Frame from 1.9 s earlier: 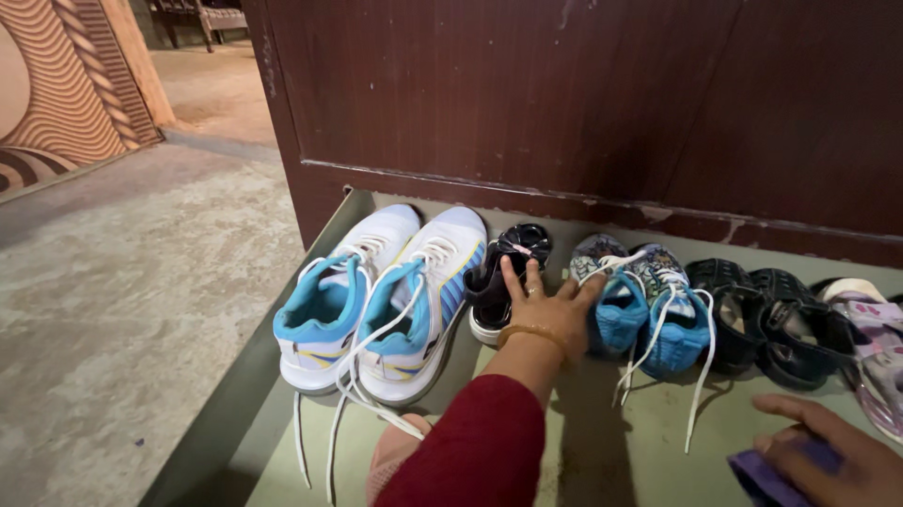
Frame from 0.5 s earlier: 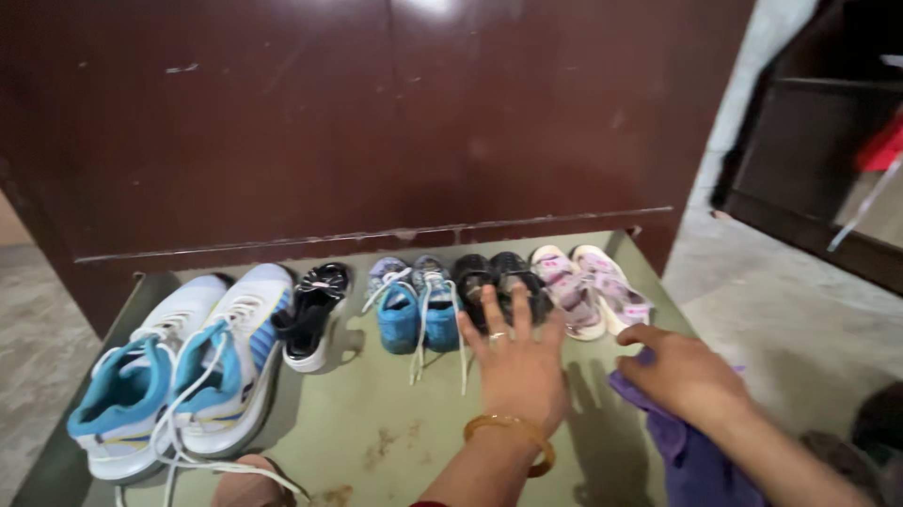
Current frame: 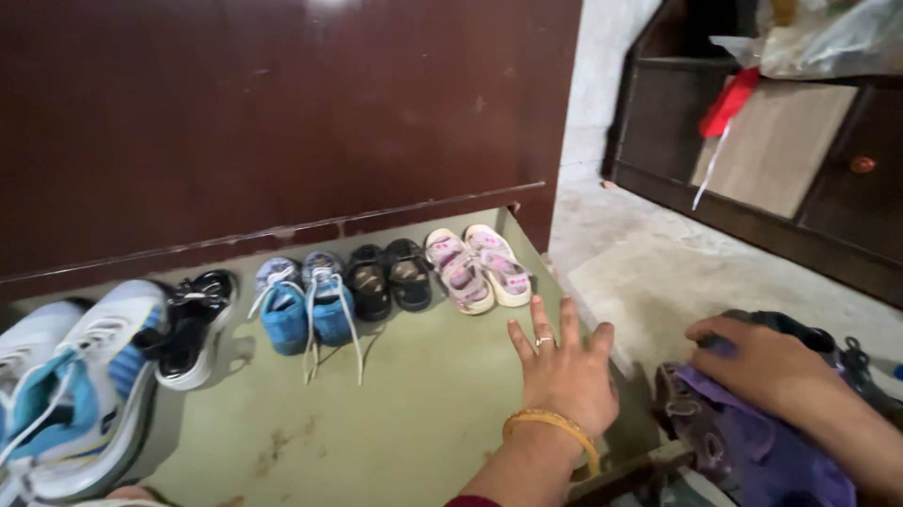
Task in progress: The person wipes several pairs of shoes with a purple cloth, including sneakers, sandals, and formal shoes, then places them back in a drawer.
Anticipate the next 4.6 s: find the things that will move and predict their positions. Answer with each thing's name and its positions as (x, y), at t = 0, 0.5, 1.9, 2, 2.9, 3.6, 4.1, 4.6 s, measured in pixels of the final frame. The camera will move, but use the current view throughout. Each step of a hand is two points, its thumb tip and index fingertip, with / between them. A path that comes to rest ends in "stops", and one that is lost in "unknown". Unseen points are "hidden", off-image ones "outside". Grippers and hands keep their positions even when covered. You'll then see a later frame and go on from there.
purple cloth: (765, 453) outside outside outside (814, 500) outside (758, 495) (549, 467)
brown leather sandal: (691, 420) (691, 420) (691, 420) (691, 420) (701, 405) (701, 410) (705, 367) (479, 345)
left hand: (604, 386)/(604, 329) (686, 421)/(669, 374) (717, 447)/(693, 410) (715, 445)/(690, 409) (706, 438)/(680, 419) (696, 442)/(682, 427) (651, 360)/(620, 353) (431, 342)/(485, 330)
right hand: (692, 358)/(695, 332) (802, 463)/(812, 458) (737, 471)/(751, 406) (730, 463)/(741, 403) (710, 436)/(691, 401) (719, 432)/(731, 411) (761, 384)/(766, 370) (539, 373)/(530, 347)

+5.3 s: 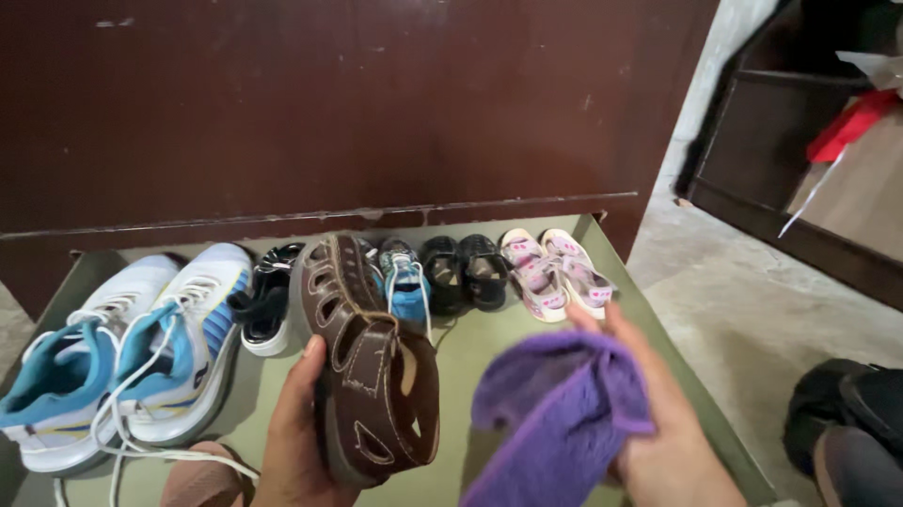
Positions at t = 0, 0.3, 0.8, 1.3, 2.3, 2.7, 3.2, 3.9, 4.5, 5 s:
purple cloth: (557, 415) (411, 290) (267, 296) (319, 359) (223, 303) (301, 378) (321, 423) (213, 282) (246, 244) (331, 302)
brown leather sandal: (367, 359) (339, 357) (344, 420) (331, 422) (305, 425) (232, 379) (200, 391) (280, 466) (331, 401) (271, 371)
left hand: (315, 340)/(365, 325) (289, 355)/(349, 344) (262, 355)/(312, 340) (249, 371)/(318, 353) (224, 374)/(279, 351) (165, 373)/(253, 336) (134, 412)/(223, 362) (233, 380)/(269, 347) (280, 378)/(302, 348) (196, 369)/(263, 344)
right hand: (566, 401)/(598, 294) (530, 171)/(479, 190) (248, 289)/(246, 233) (316, 456)/(291, 419) (279, 335)/(240, 287) (329, 414)/(318, 378) (303, 450)/(311, 406) (186, 370)/(152, 307) (276, 249)/(290, 252) (345, 329)/(348, 315)

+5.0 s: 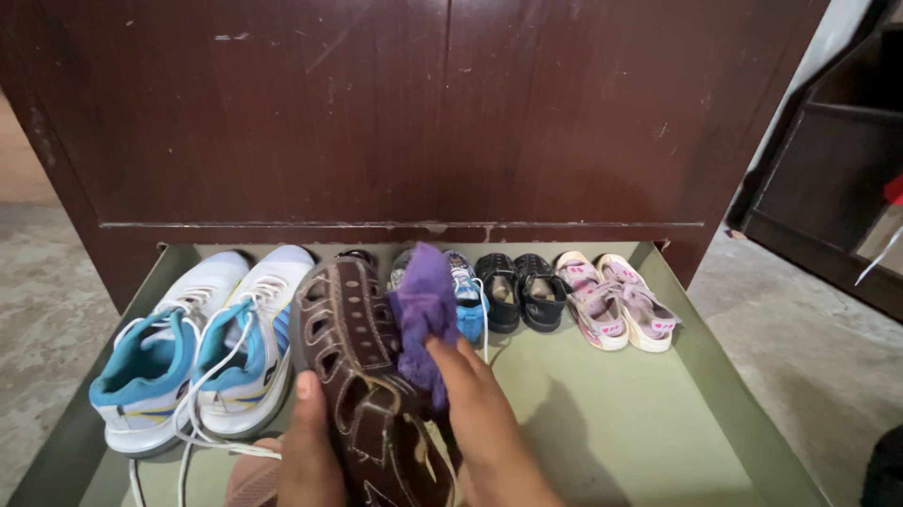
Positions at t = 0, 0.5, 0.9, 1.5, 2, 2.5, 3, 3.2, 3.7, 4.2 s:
purple cloth: (423, 317) (453, 414) (463, 472) (378, 301) (412, 380) (406, 501) (474, 405) (395, 441) (364, 478) (388, 462)
brown leather sandal: (364, 380) (346, 380) (315, 382) (375, 423) (323, 336) (302, 375) (304, 388) (303, 364) (315, 359) (343, 368)
left hand: (301, 372)/(355, 352) (290, 386)/(335, 358) (248, 376)/(326, 337) (318, 386)/(349, 349) (278, 409)/(339, 391) (209, 384)/(323, 360) (224, 379)/(333, 356) (236, 376)/(344, 356) (254, 375)/(352, 367) (289, 373)/(363, 374)
right hand: (440, 345)/(434, 331) (453, 431)/(459, 409) (484, 431)/(503, 405) (380, 339)/(343, 260) (337, 482)/(318, 427) outside (432, 475)/(421, 392) outside/(373, 449) outside/(384, 430) outside/(400, 452)

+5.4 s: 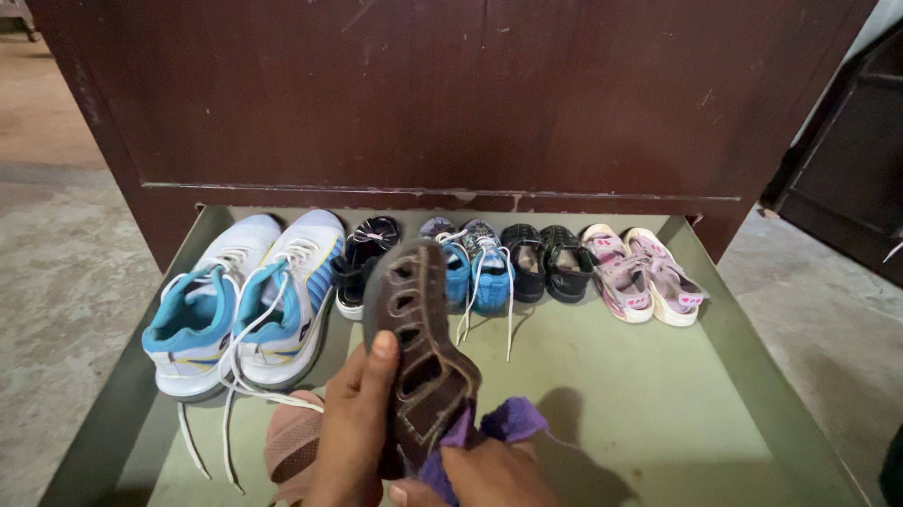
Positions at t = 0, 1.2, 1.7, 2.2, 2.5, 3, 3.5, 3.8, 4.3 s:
purple cloth: (477, 437) (450, 421) (482, 448) (496, 422) (457, 405) (489, 413) (531, 433) (536, 399) (447, 424)
brown leather sandal: (416, 359) (401, 341) (447, 359) (412, 344) (408, 329) (423, 351) (406, 352) (416, 364) (403, 339)
left hand: (382, 337)/(417, 344) (356, 327)/(408, 330) (404, 338)/(438, 344) (361, 325)/(434, 319) (353, 329)/(438, 330) (372, 334)/(435, 338) (353, 335)/(419, 330) (367, 333)/(431, 335) (360, 335)/(420, 332)
right hand: (394, 487)/(416, 406) (414, 489)/(421, 374) outside/(449, 450) (474, 426)/(454, 385) (457, 436)/(417, 384) (447, 448)/(454, 434) (536, 377)/(512, 370) (580, 372)/(592, 328) (416, 494)/(438, 408)

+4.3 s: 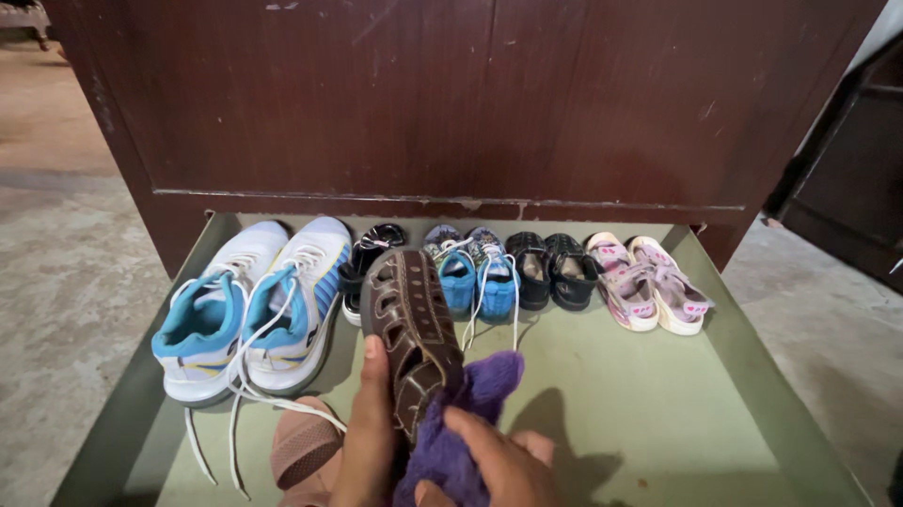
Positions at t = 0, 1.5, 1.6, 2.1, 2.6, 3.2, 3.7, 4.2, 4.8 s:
purple cloth: (454, 430) (562, 441) (568, 431) (468, 430) (445, 388) (428, 475) (505, 412) (501, 389) (535, 218)
brown leather sandal: (412, 345) (390, 343) (384, 344) (400, 361) (407, 379) (431, 357) (444, 352) (413, 375) (419, 376)
left hand: (370, 341)/(429, 338) (343, 329)/(378, 324) (340, 326)/(381, 320) (383, 343)/(397, 350) (412, 364)/(397, 313) (381, 334)/(400, 326) (388, 335)/(431, 314) (392, 358)/(432, 349) (374, 340)/(416, 334)
right hand: (423, 499)/(446, 414) (581, 433)/(549, 364) (613, 336)/(564, 328) (479, 441)/(447, 377) (455, 469)/(428, 369) outside/(408, 480) (487, 371)/(503, 306) (481, 358)/(478, 308) (488, 238)/(531, 170)

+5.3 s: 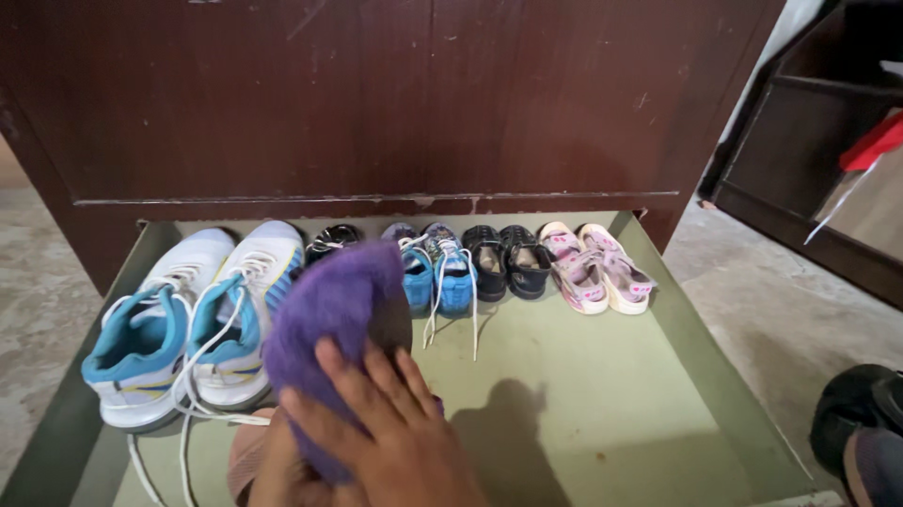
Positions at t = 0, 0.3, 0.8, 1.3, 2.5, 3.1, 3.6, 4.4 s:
purple cloth: (332, 338) (369, 470) (379, 271) (374, 371) (412, 326) (363, 334) (439, 413) (380, 282)
brown leather sandal: (378, 345) (331, 363) (360, 405) (324, 357) (325, 379) (320, 332) (332, 339) (356, 345)
left hand: (294, 363)/(336, 353) (254, 344)/(311, 343) (299, 342)/(359, 338) (269, 351)/(334, 338) (289, 352)/(317, 347) (333, 366)/(343, 347) (328, 360)/(321, 341) (384, 380)/(382, 400)
right hand: (330, 469)/(297, 400) (431, 489)/(411, 466) (333, 324)/(328, 257) (352, 464)/(355, 392) (426, 378)/(428, 295) (387, 412)/(353, 348) (468, 412)/(446, 369) (386, 286)/(381, 249)

